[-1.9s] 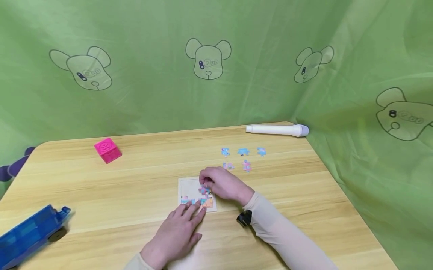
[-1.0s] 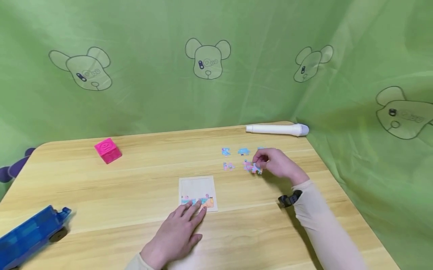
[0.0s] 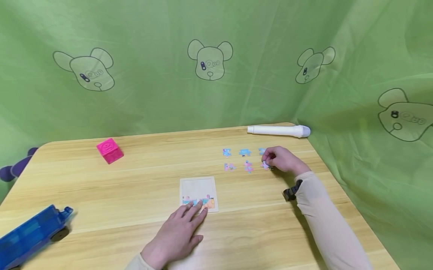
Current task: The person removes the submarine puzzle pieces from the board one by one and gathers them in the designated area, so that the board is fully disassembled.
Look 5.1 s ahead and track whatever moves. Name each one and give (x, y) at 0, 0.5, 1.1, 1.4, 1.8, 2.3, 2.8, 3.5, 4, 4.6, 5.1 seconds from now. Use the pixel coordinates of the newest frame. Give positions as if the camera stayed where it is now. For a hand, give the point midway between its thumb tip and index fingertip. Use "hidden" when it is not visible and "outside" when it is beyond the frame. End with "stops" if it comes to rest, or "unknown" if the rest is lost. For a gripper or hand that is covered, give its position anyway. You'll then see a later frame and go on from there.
orange and blue striped corner puzzle piece: (187, 202) (187, 202) (187, 202) (187, 202) (187, 202) (188, 203) (189, 204) (188, 204) (189, 202) (223, 181) (231, 184)
right hand: (276, 161) (268, 155) (224, 183) (211, 195) (210, 195) (204, 201) (202, 202) (200, 198) (203, 193) (234, 176) (243, 178)

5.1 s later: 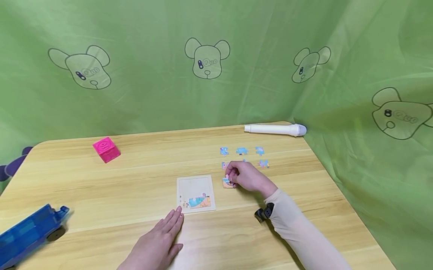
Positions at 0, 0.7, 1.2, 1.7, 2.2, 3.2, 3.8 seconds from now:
right hand: (240, 176) (238, 174) (218, 187) (203, 204) stops

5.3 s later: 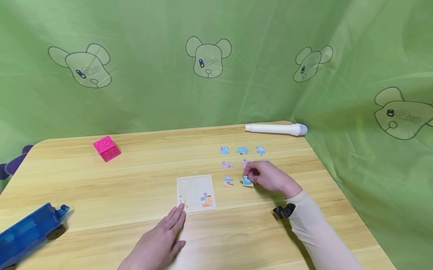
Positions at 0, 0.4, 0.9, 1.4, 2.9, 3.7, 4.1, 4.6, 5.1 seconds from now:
mostly orange corner puzzle piece: (206, 200) (206, 200) (206, 200) (206, 200) (205, 200) (215, 194) (241, 181) (266, 180) (268, 180)
right hand: (258, 177) (258, 175) (255, 174) (229, 185) (215, 200) (223, 187) (248, 174) (274, 173) (276, 173)

